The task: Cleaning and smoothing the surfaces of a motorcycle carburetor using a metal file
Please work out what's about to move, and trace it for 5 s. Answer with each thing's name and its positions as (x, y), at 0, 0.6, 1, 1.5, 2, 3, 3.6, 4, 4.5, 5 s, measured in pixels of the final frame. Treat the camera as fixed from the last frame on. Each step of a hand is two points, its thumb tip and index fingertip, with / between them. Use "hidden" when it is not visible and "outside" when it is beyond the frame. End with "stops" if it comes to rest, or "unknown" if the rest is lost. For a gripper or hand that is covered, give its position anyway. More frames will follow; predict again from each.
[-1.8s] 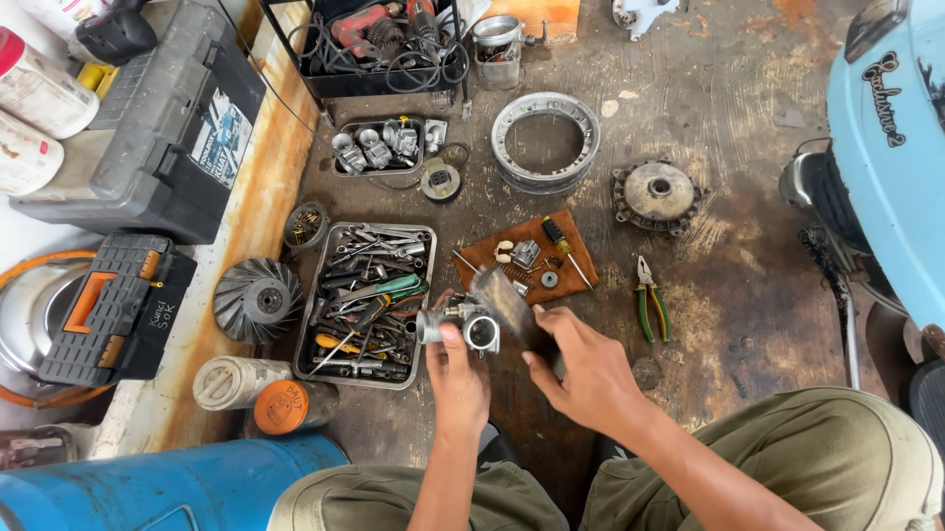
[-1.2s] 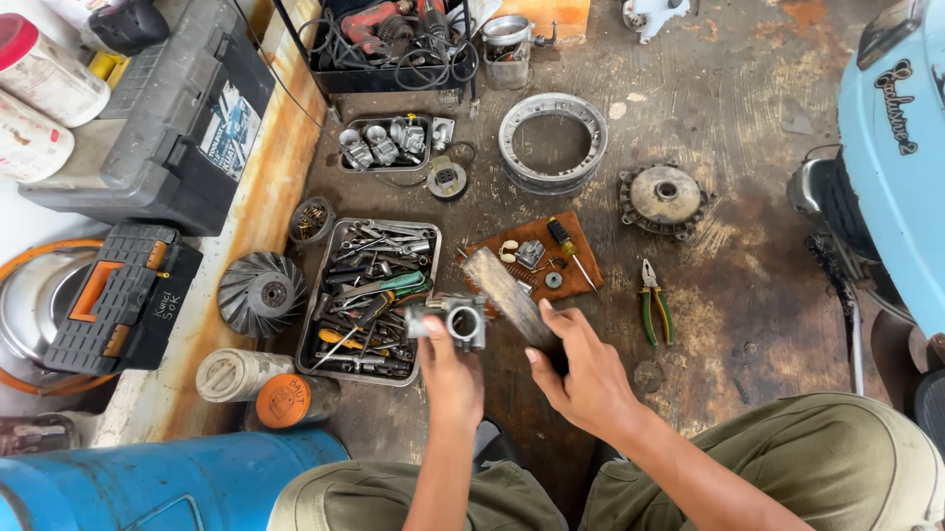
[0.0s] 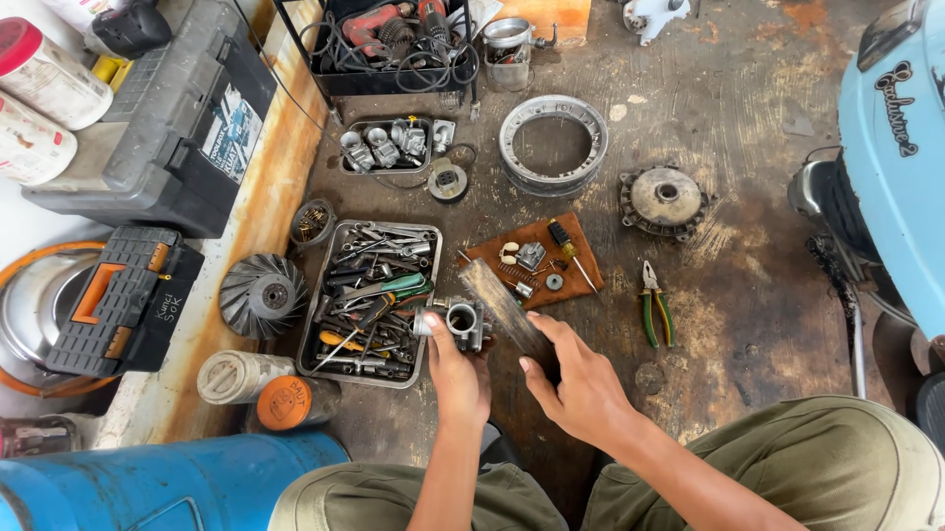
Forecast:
wooden-handled wire brush: (515, 323) (527, 320) (515, 320) (529, 324) (523, 343) (532, 359) (525, 353) (519, 370) (549, 345) (528, 374)
left hand: (427, 321)/(456, 303) (425, 318)/(451, 304) (441, 317)/(458, 301) (438, 318)/(455, 301) (433, 318)/(455, 301) (441, 320)/(442, 295) (460, 323)/(471, 313) (444, 322)/(458, 315) stops
right hand: (529, 367)/(538, 316) (535, 365)/(541, 315) (520, 361)/(523, 322) (535, 366)/(542, 324) (528, 384)/(537, 342) (525, 379)/(537, 342) (516, 368)/(527, 348) (512, 388)/(522, 361) (541, 361)/(551, 335) (519, 393)/(532, 370)

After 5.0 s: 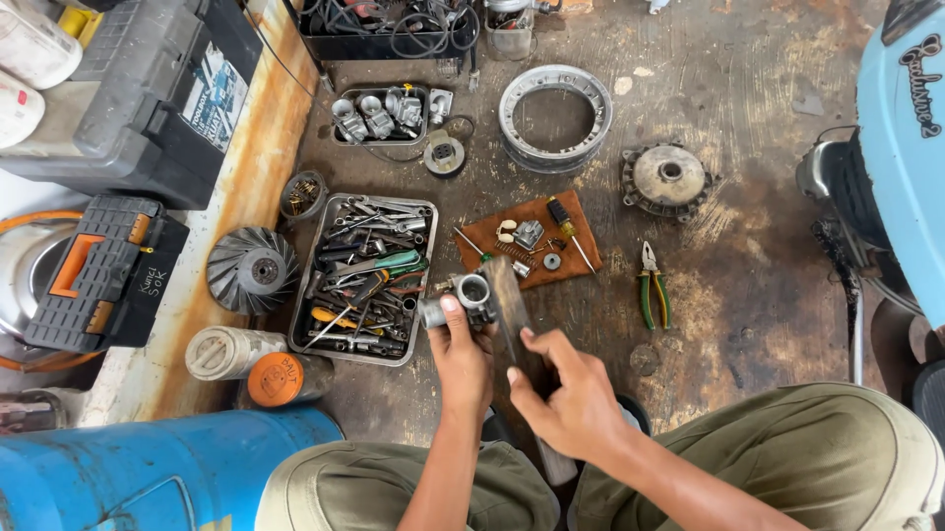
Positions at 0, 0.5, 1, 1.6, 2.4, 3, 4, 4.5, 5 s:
wooden-handled wire brush: (527, 361) (527, 339) (561, 313) (561, 316) (569, 304) (554, 276) (540, 295) (574, 273) (537, 292)
left hand: (449, 307)/(465, 300) (455, 302)/(466, 295) (433, 308)/(447, 291) (439, 305)/(420, 291) (462, 320)/(448, 276) (481, 310)/(446, 275) (454, 305)/(455, 280) (436, 295)/(456, 267) (440, 298)/(456, 271)
right hand: (517, 380)/(531, 357) (518, 354)/(529, 324) (557, 329)/(568, 290) (562, 331)/(572, 290) (572, 315)/(583, 270) (570, 312)/(578, 255) (564, 311)/(557, 288) (592, 280)/(570, 263) (547, 329)/(549, 279)

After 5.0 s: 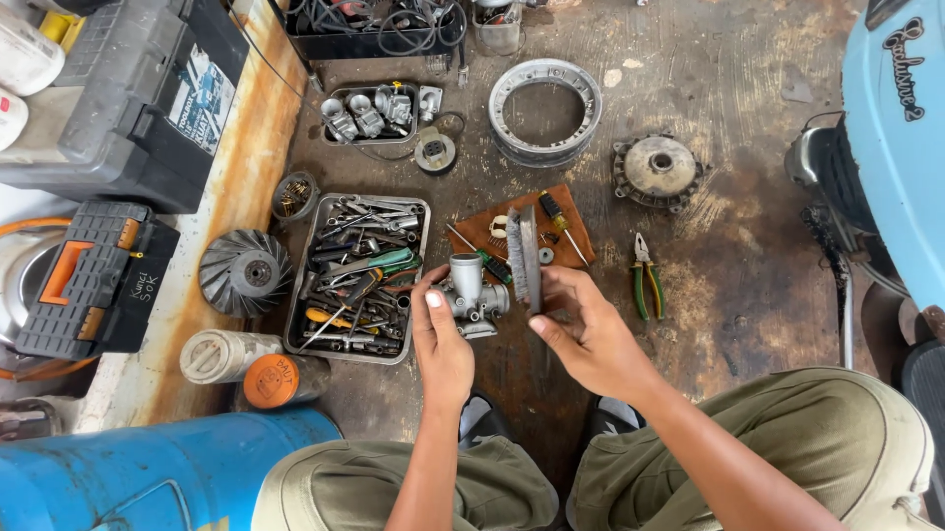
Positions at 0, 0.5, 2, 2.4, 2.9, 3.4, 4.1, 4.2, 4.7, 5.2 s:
silver carburetor body: (472, 296) (475, 306) (483, 304) (473, 303) (474, 304) (473, 306) (481, 307) (479, 311) (473, 326) (477, 311)
wooden-handled wire brush: (530, 286) (515, 297) (551, 288) (566, 258) (568, 252) (559, 258) (567, 292) (567, 293) (562, 308) (562, 303)
left hand: (432, 294)/(448, 267) (443, 294)/(462, 269) (450, 297)/(464, 275) (483, 311)/(453, 273) (496, 313)/(452, 284) (494, 309)/(452, 292) (447, 316)/(474, 311) (439, 308)/(468, 303) (430, 320)/(482, 293) (441, 313)/(455, 278)
right hand: (541, 323)/(542, 272) (524, 331)/(524, 294) (577, 286)/(559, 287) (581, 280)/(575, 241) (582, 296)/(579, 254) (576, 304)/(574, 259) (582, 313)/(556, 271) (583, 323)/(556, 276) (577, 348)/(544, 298) (578, 337)/(555, 286)

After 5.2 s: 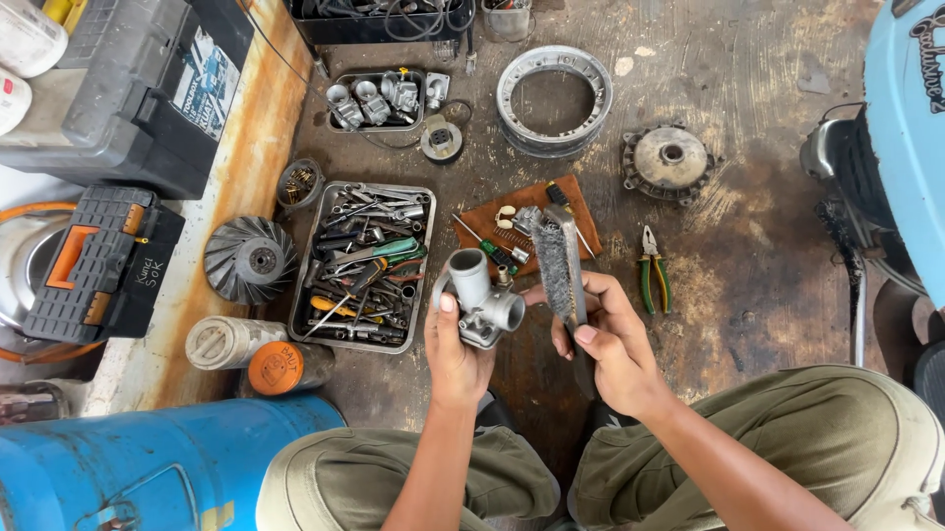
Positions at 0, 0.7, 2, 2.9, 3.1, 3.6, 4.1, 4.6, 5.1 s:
wooden-handled wire brush: (569, 294) (581, 277) (570, 275) (546, 335) (547, 336) (564, 257) (549, 263) (541, 287) (535, 290)
left hand: (444, 303)/(459, 268) (467, 304)/(459, 262) (493, 343)/(458, 268) (460, 338)/(433, 278) (475, 342)/(432, 265) (467, 342)/(444, 259) (459, 326)/(437, 262) (501, 335)/(432, 264) (510, 339)/(449, 265)
right hand: (584, 329)/(561, 277) (544, 321)/(573, 274) (557, 326)/(575, 277) (544, 342)/(557, 292) (543, 345)/(558, 294) (580, 303)/(578, 249) (568, 312)/(559, 262) (555, 309)/(552, 281) (546, 317)/(537, 281)

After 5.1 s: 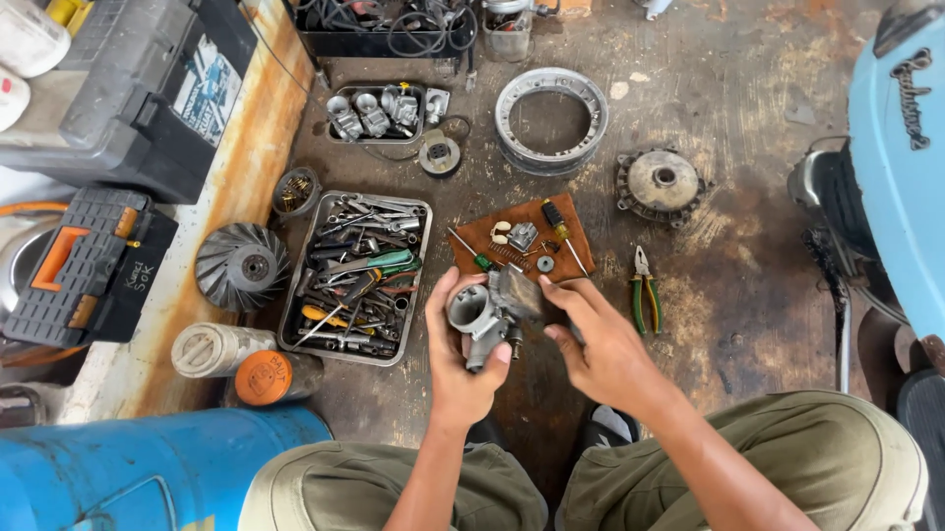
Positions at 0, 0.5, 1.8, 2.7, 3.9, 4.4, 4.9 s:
silver carburetor body: (483, 316) (463, 314) (469, 322) (458, 319) (458, 317) (469, 324) (480, 331)
wooden-handled wire brush: (537, 302) (553, 278) (554, 300) (571, 271) (593, 340) (544, 329) hidden
left hand: (513, 350)/(453, 275) (401, 313)/(431, 267) (445, 317)/(458, 273) (417, 303)/(443, 266) (399, 289)/(450, 283) (419, 289)/(484, 292) (438, 296)/(488, 301)
right hand: (548, 330)/(540, 294) (562, 315)/(557, 257) (572, 309)/(536, 294) (588, 286)/(568, 250) (565, 338)/(575, 319) (553, 270)/(521, 242) (515, 354)/(489, 302)

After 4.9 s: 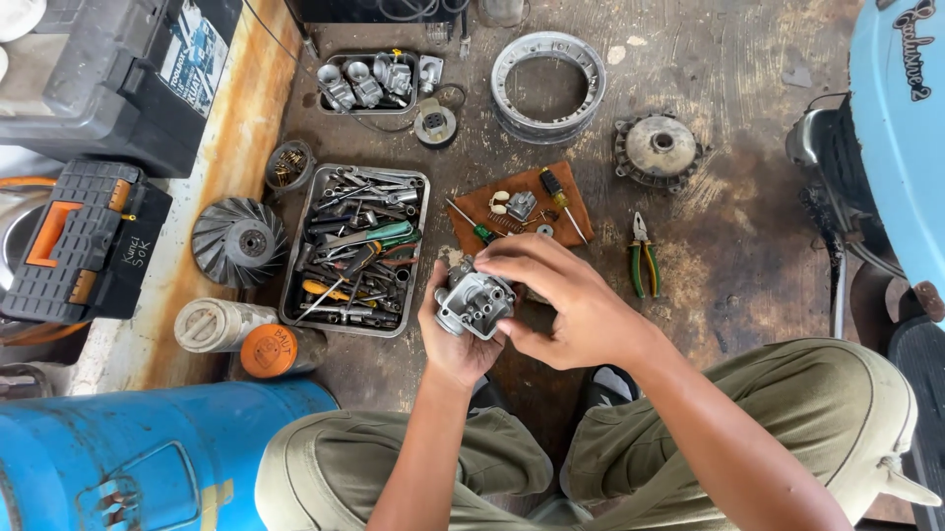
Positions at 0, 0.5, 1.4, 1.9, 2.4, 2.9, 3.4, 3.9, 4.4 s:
silver carburetor body: (474, 301) (473, 305) (478, 327) (509, 297) (508, 295) (500, 292) (495, 292) (508, 276) (452, 236)
left hand: (432, 268)/(482, 272) (432, 267)/(480, 271) (451, 271)/(504, 269) (455, 266)/(521, 278) (471, 263)/(502, 273) (465, 266)/(497, 274) (460, 264)/(498, 277) (479, 252)/(516, 274) (414, 216)/(448, 231)
right hand: (509, 320)/(482, 267) (505, 325)/(493, 286) (505, 343)/(494, 320) (529, 287)/(522, 274) (524, 285)/(518, 272) (516, 283)/(503, 268) (511, 276)/(497, 265) (524, 264)/(512, 253) (601, 136)/(581, 125)

